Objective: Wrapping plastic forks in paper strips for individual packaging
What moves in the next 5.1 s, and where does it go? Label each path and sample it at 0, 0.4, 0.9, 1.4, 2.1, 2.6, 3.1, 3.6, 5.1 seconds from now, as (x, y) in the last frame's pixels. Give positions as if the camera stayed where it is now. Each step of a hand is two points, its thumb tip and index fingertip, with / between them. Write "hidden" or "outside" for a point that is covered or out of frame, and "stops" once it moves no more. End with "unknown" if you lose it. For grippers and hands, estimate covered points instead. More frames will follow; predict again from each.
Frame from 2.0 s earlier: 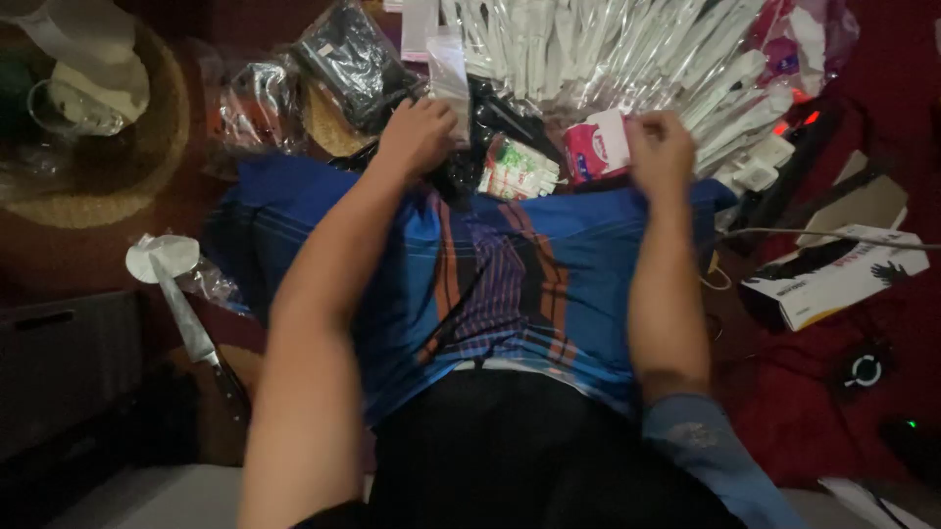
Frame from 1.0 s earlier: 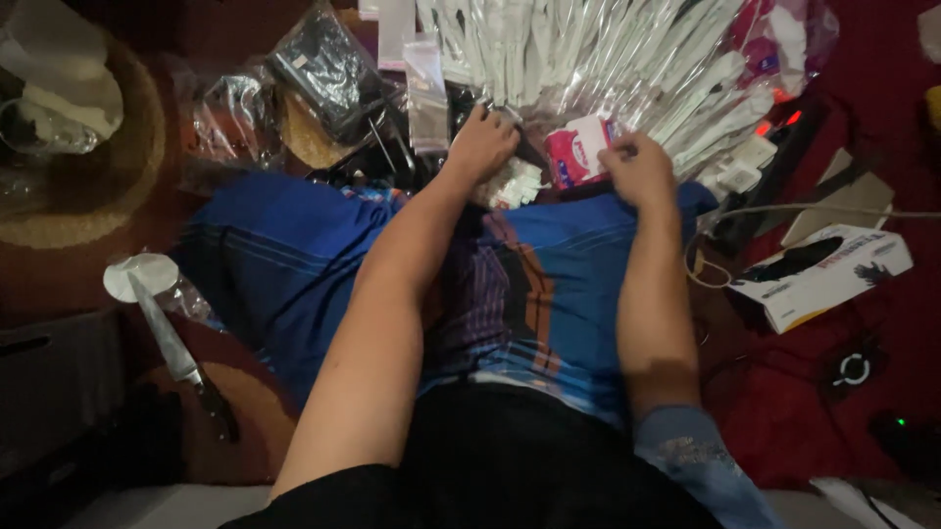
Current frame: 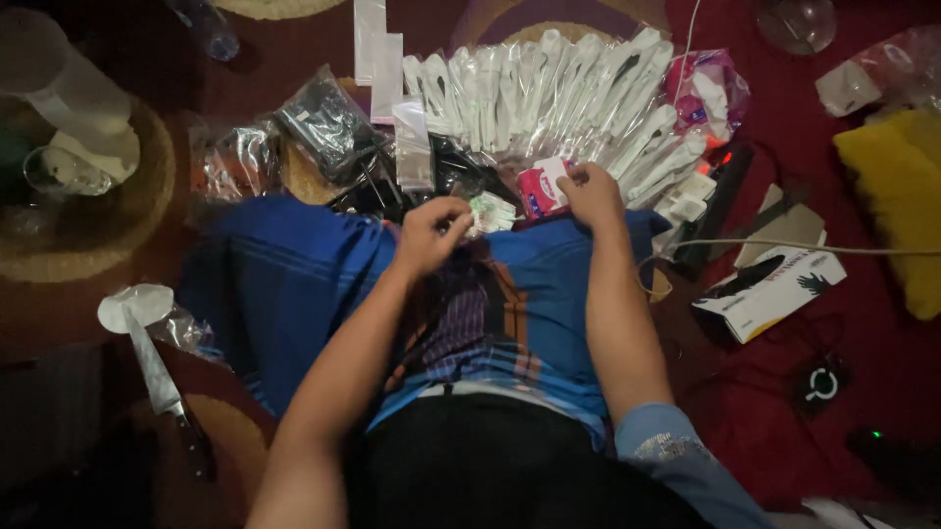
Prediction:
black plastic fork: hidden (471, 185) (448, 198) (464, 187) (462, 180) (461, 181) (457, 191) (467, 205) (468, 196)
white paper tissue: (553, 175) (553, 175) (553, 175) (546, 184) (534, 179) (553, 172) (541, 161) (492, 212) (488, 200)
left hand: (471, 218)/(471, 213) (443, 216)/(448, 188) (431, 217)/(436, 197) (446, 227)/(445, 199) (445, 214)/(449, 205) (448, 215)/(449, 209) (455, 223)/(454, 208) (460, 230)/(459, 220) (461, 227)/(460, 217)
right hand: (559, 180)/(570, 175) (562, 175)/(573, 171) (557, 191)/(568, 180) (554, 196)/(559, 195) (549, 169)/(553, 167) (591, 144)/(596, 144) (575, 148)/(573, 147) (519, 194)/(516, 194) (527, 174)/(517, 186)

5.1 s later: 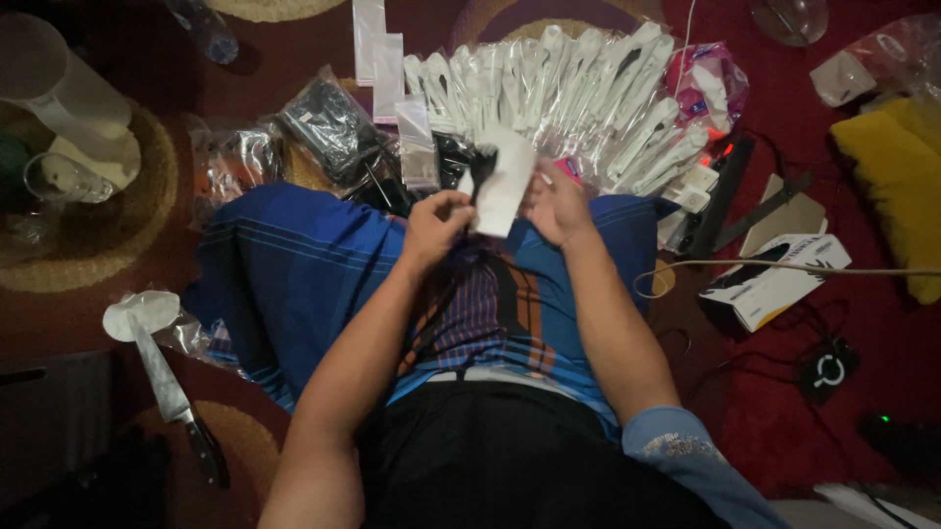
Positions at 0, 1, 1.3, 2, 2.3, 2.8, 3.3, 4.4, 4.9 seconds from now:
black plastic fork: (479, 179) (485, 187) (489, 193) (494, 194) (496, 202) (498, 211) stops
white paper tissue: (503, 181) (485, 200) (486, 192) (490, 195) (491, 199) (491, 201) (491, 208) (498, 203) (497, 197)
left hand: (472, 211)/(471, 201) (477, 217)/(473, 207) (479, 221)/(476, 214) (482, 221)/(477, 214) (486, 224)/(465, 183) (499, 231)/(491, 214) (496, 234)/(487, 222) stops
right hand: (543, 154)/(532, 166) (523, 184)/(505, 165) (520, 186)/(499, 165) (508, 186)/(511, 163) (512, 186)/(511, 166) (504, 187)/(507, 161) (502, 189)/(508, 158) (513, 180)/(525, 147) (509, 183)/(525, 148)

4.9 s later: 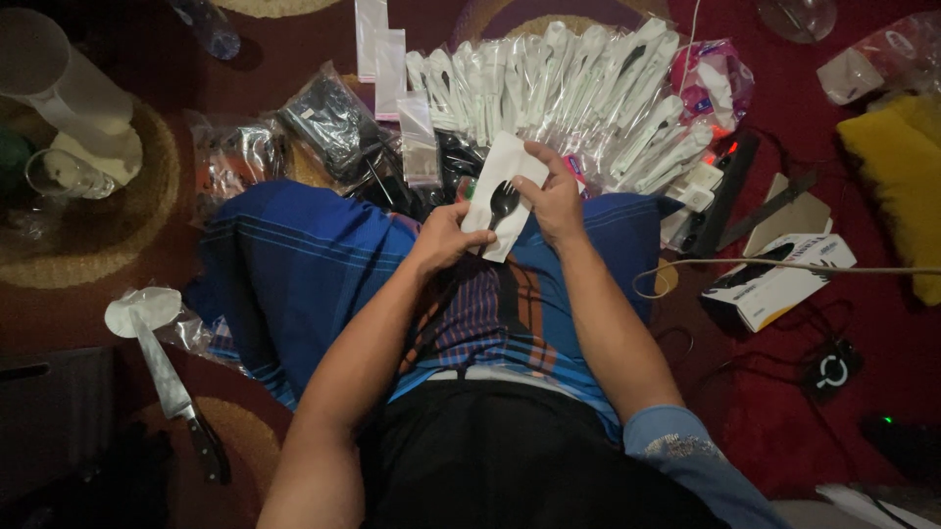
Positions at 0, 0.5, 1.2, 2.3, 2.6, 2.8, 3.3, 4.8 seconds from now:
right hand: (513, 181)/(530, 146) (511, 185)/(532, 142) (521, 173)/(536, 142) (520, 170)/(529, 148) (520, 170)/(530, 148) (518, 172)/(529, 147) (523, 180)/(531, 145) (504, 179)/(504, 164)

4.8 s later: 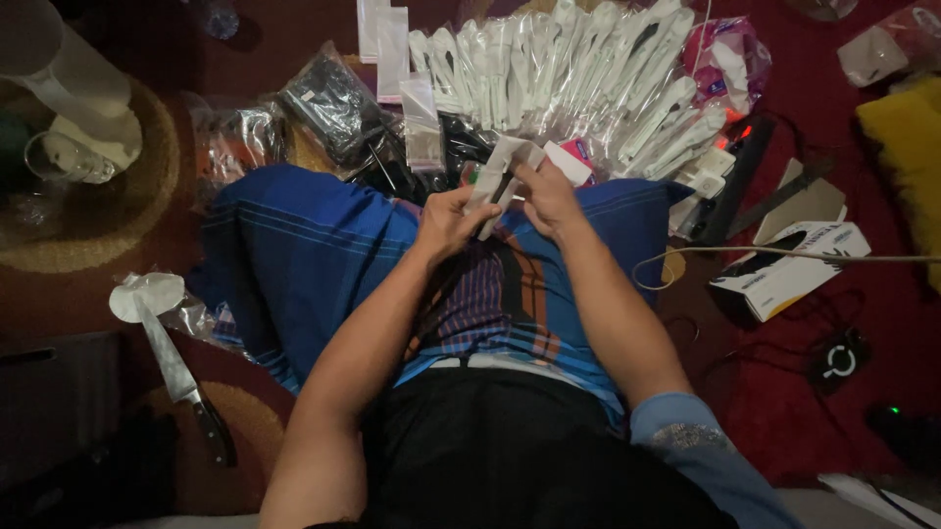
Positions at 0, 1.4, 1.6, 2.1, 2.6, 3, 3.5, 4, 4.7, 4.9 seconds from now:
black plastic fork: (501, 187) (489, 200) (489, 201) (489, 204) (489, 205) (491, 205) (488, 207) stops
white paper tissue: (498, 178) (489, 171) (493, 173) (493, 171) (493, 169) (495, 170) (488, 181) (483, 182) (475, 196) (471, 201)
left hand: (496, 208)/(487, 209) (475, 177)/(466, 167) (482, 185)/(476, 177) (482, 187)/(482, 179) (481, 188)/(484, 170) (483, 193)/(491, 178) (478, 181)/(479, 171) (472, 181)/(476, 174) (468, 178)/(474, 170) (469, 175)/(470, 166)
right hand: (509, 162)/(509, 147) (486, 177)/(492, 163) (487, 177)/(492, 162) (482, 179)/(488, 164) (483, 184)/(489, 169) (489, 182)/(489, 168) (480, 191)/(482, 175) (477, 190)/(485, 166) (480, 186)/(480, 177) (475, 189)/(473, 179)

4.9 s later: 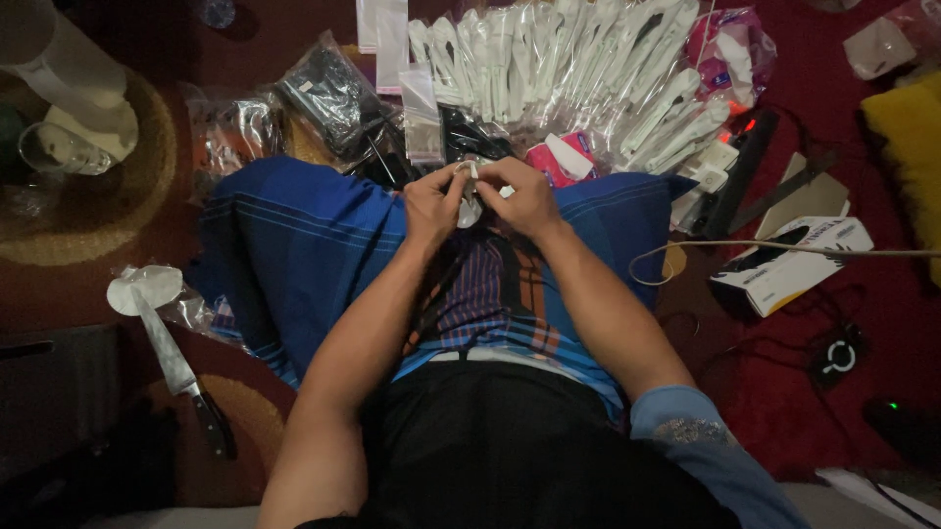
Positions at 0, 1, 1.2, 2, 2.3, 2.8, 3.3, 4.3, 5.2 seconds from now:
black plastic fork: (482, 201) (480, 199) (482, 200) hidden hidden (507, 178) (515, 174) (523, 167) (513, 162)
white paper tissue: (470, 195) (470, 195) (469, 197) (474, 203) (477, 204) (507, 170) (520, 161) (523, 162) (524, 150)
left hand: (468, 170)/(470, 160) (459, 169)/(464, 176) (466, 169)/(468, 165) (478, 177)/(481, 168) (482, 181)/(486, 174) (495, 200)/(488, 177) (490, 188)/(488, 189) (492, 202)/(495, 183) (492, 196)/(488, 193)
right hand: (475, 184)/(472, 173) (485, 181)/(483, 164) (498, 164)/(496, 151) (477, 192)/(484, 181) (480, 193)/(487, 181) (515, 152)/(524, 154) (539, 131)/(543, 133) (548, 132)/(550, 132) (526, 139)/(532, 134)

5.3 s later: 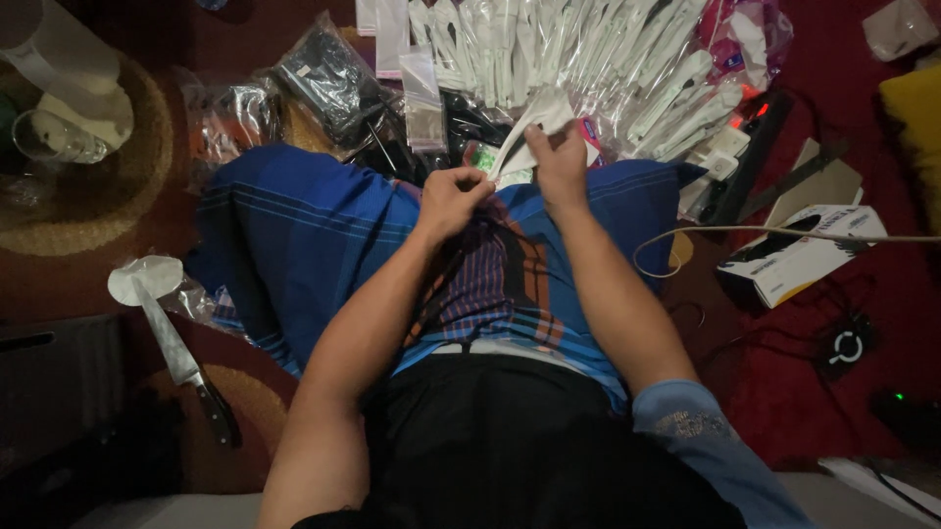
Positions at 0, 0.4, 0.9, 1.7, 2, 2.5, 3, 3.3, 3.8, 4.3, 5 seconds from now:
black plastic fork: (516, 147) (517, 141) (520, 147) (535, 126) stops
left hand: (493, 183)/(490, 180) (489, 184)/(488, 182) (497, 192)/(496, 187) (501, 195)/(496, 166) (524, 178)/(507, 139) (508, 167)/(505, 171) (502, 161)/(498, 163) (497, 155)/(496, 162) (489, 154)/(496, 151) (489, 163)/(493, 166) (494, 167)/(496, 164)
right hand: (526, 129)/(543, 123) (548, 130)/(540, 121) (531, 128)/(543, 109) (508, 146)/(561, 93) (518, 132)/(559, 101) (518, 129)/(564, 101) (514, 132)/(561, 102) (510, 135)/(558, 101) (509, 137)/(556, 101) (507, 141)/(553, 96) (505, 143)/(548, 94)

